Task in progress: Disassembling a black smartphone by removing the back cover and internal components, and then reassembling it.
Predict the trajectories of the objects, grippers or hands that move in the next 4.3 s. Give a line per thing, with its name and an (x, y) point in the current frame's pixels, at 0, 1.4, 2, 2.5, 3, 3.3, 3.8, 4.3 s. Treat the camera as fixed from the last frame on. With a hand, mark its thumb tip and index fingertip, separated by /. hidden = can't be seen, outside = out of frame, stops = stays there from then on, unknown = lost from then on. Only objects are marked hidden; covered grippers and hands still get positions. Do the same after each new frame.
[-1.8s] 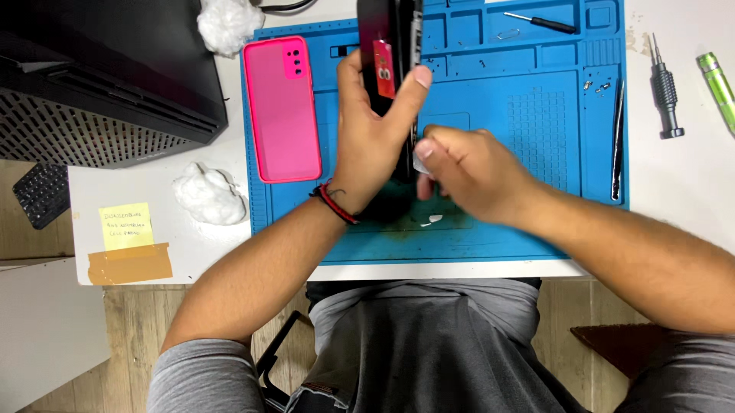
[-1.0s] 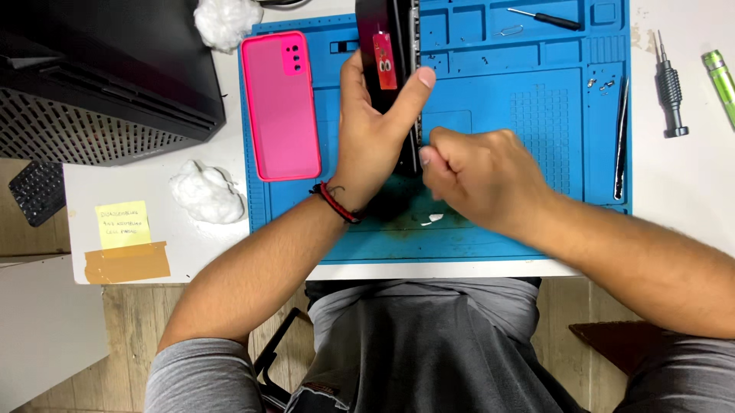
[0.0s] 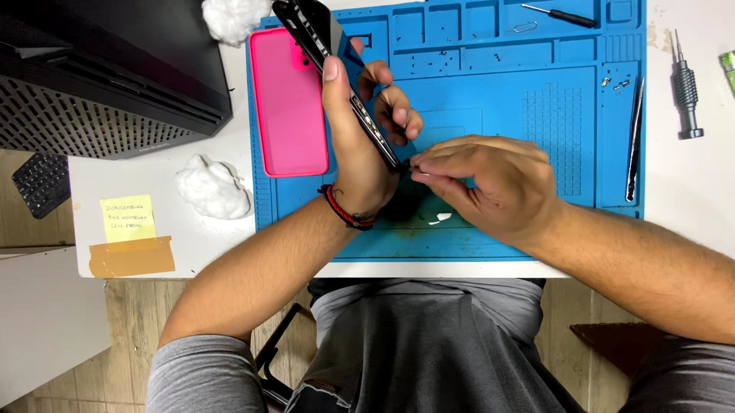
black smartphone: (348, 86) (451, 89) (451, 137) (455, 143) (443, 144) stops
black phone back cover: (340, 89) (449, 89) (452, 138) (458, 137) (453, 79) (458, 57) (339, 80) (283, 96)
silver metal pry pick: (413, 169) (534, 31) (532, 23) stops
left hand: (329, 65)/(363, 46) (455, 145)/(418, 48) (441, 181)/(464, 96) (444, 199)/(460, 86) (404, 67)/(420, 56) (418, 50)/(396, 2) (305, 44)/(305, 11) (296, 74)/(228, 47)
right hand: (410, 179)/(424, 168) (545, 25)/(551, 23) (532, 20)/outside (489, 182)/(469, 85) (529, 125)/(497, 82) (494, 94)/(488, 86) (481, 93)/(482, 92) (470, 179)/(454, 103)

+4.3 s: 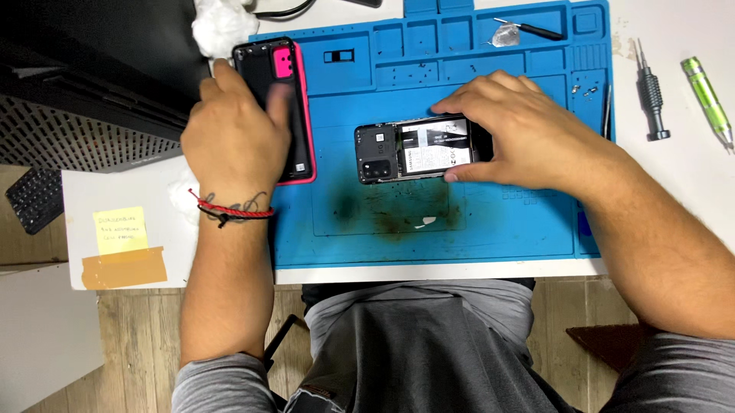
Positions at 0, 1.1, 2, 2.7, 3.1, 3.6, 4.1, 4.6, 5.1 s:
black smartphone: (423, 149) (424, 151) (427, 143) (421, 165) (419, 166) (429, 164) (421, 152) (417, 143) (414, 135)
black phone back cover: (273, 109) (285, 73) (285, 83) stops
pink phone case: (303, 112) (313, 70) (287, 85) stops
small black screwdriver: (532, 30) (532, 30) (532, 30) (532, 30) (532, 30) (532, 30) (532, 30) (530, 26) (550, 65)
left hand: (285, 88)/(220, 64) (335, 70)/(239, 13) (405, 193)/(403, 85) (389, 146)/(388, 99) (379, 143)/(406, 97) (387, 180)/(446, 114) (398, 184)/(416, 115) (396, 182)/(406, 117) (390, 173)/(403, 109)
right hand: (454, 184)/(436, 113) (455, 196)/(433, 113) (453, 182)/(439, 97) (457, 246)/(437, 149) (436, 244)/(424, 144) (488, 202)/(471, 130) (550, 55)/(551, 36) (541, 22)/(547, 25) (516, 84)/(518, 71)

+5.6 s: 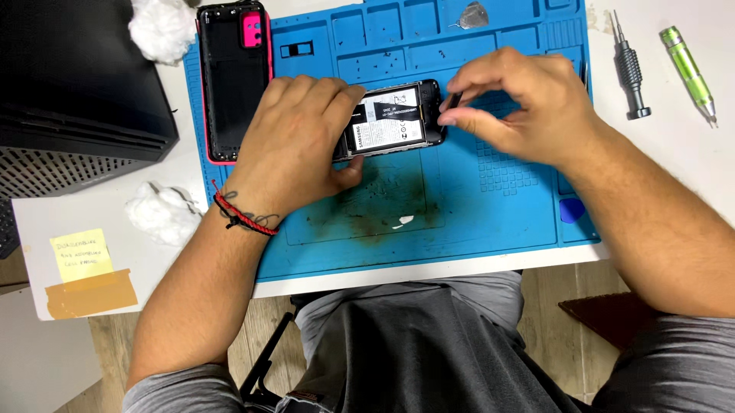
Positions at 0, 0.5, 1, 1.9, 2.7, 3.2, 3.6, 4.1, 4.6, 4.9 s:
small black screwdriver: (450, 102) (461, 111) (456, 116) (443, 122) (445, 123) (445, 127) (441, 128) (444, 125) (433, 128) (444, 126)
left hand: (359, 162)/(361, 90) (445, 145)/(444, 119) (452, 132)/(448, 126) (450, 144)/(439, 129) (451, 140)/(448, 89) (450, 143)/(449, 124) (450, 140)/(440, 127) (446, 139)/(447, 123) (457, 147)/(440, 124) (448, 141)/(444, 129)
right hand: (444, 126)/(460, 81) (448, 132)/(477, 88) (443, 138)/(476, 107) (442, 140)/(456, 123) (447, 125)/(447, 113) (450, 127)/(444, 118) (447, 125)/(443, 112) (452, 122)/(442, 113) (444, 131)/(435, 118) (452, 122)/(439, 100)

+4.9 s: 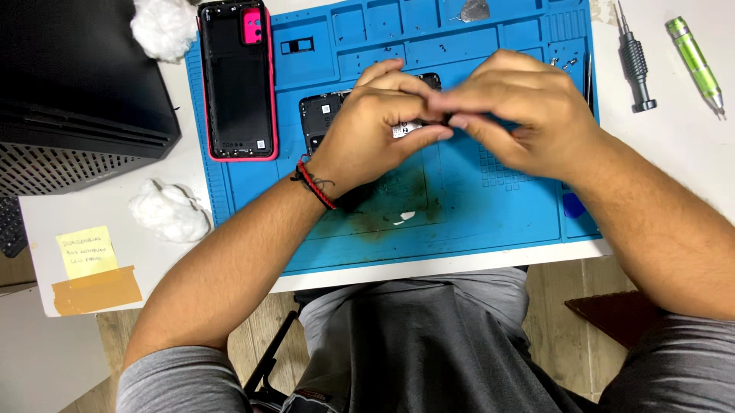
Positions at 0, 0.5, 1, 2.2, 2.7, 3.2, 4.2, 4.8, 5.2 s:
small black screwdriver: (442, 119) (389, 54) (392, 55) (393, 52) (370, 37) (359, 28) (356, 29) (330, 17) (332, 17)
left hand: (448, 136)/(444, 123) (394, 72)/(397, 79) (397, 72)/(394, 84) (397, 71)/(393, 84) (378, 57)/(380, 68) (369, 48)/(372, 64) (366, 46)/(369, 65) (345, 34)/(350, 57) (347, 36)/(351, 56)
right hand: (450, 116)/(437, 94) (446, 123)/(465, 135) (463, 122)/(460, 146) (450, 123)/(461, 121) (459, 62)/(461, 54) (427, 1)/(435, 2) (423, 9)/(433, 10) (391, 14)/(401, 8) (393, 10)/(403, 4)

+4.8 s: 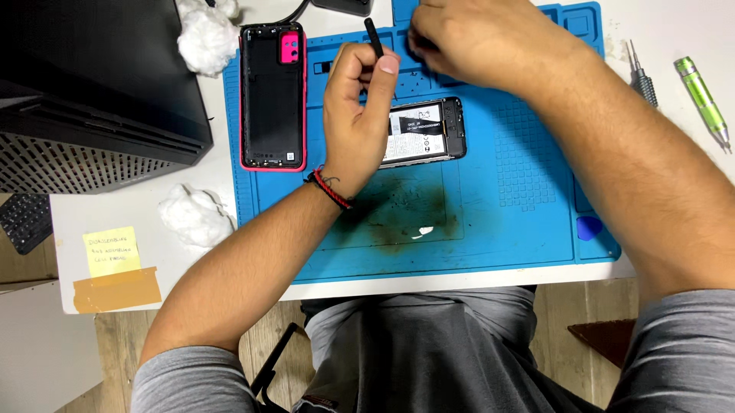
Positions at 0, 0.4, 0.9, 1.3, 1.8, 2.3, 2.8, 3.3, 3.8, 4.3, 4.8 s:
small black screwdriver: (376, 44) (376, 44) (459, 87) (486, 91) (486, 87) (482, 89) (478, 91) (480, 92) (480, 93) (473, 99) (464, 102)
left hand: (388, 60)/(389, 80) (389, 62)/(390, 79) (452, 105)/(454, 94) (478, 121)/(480, 107) (470, 111)/(481, 98) (467, 110)/(474, 99) (463, 111)/(471, 103) (464, 109)/(475, 103) (469, 110)/(475, 105) (470, 106)/(470, 65) (472, 114)/(472, 61)
right hand: (421, 42)/(431, 37) (423, 38)/(432, 34) (457, 96)/(451, 71) (469, 108)/(490, 76) (468, 98)/(495, 77) (463, 99)/(491, 80) (458, 100)/(490, 84) (458, 101)/(491, 85) (457, 103)/(492, 94) (483, 86)/(472, 84) (460, 110)/(456, 86)

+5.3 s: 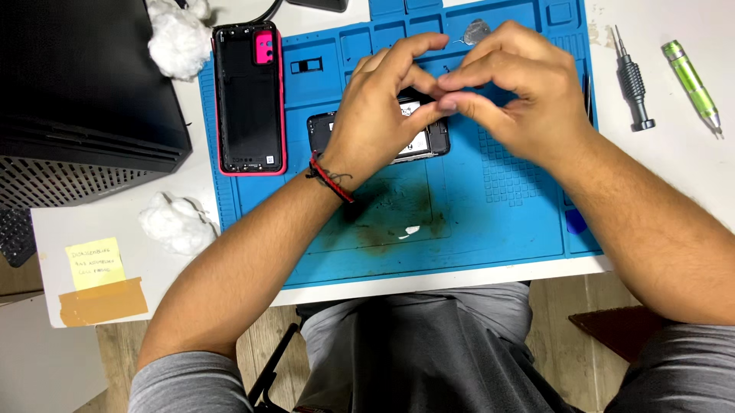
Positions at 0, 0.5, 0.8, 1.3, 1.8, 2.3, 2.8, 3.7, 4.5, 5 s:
small black screwdriver: (440, 95) (439, 98) (446, 94) (447, 90) (437, 110) (437, 110) (434, 111) (431, 113) (437, 109) (425, 113)
left hand: (458, 106)/(444, 43) (458, 104)/(449, 54) (450, 107)/(446, 50) (453, 106)/(448, 53) (441, 129)/(439, 121) (440, 127)/(437, 119) (441, 126)/(433, 123) (438, 127)/(432, 86) (440, 130)/(438, 71) (443, 130)/(433, 74)
right hand: (437, 99)/(444, 81) (437, 97)/(446, 88) (453, 84)/(446, 83) (451, 81)/(443, 73) (436, 110)/(440, 101) (436, 108)/(442, 99) (425, 124)/(444, 107) (432, 113)/(432, 106) (434, 108)/(431, 96) (429, 109)/(429, 106)

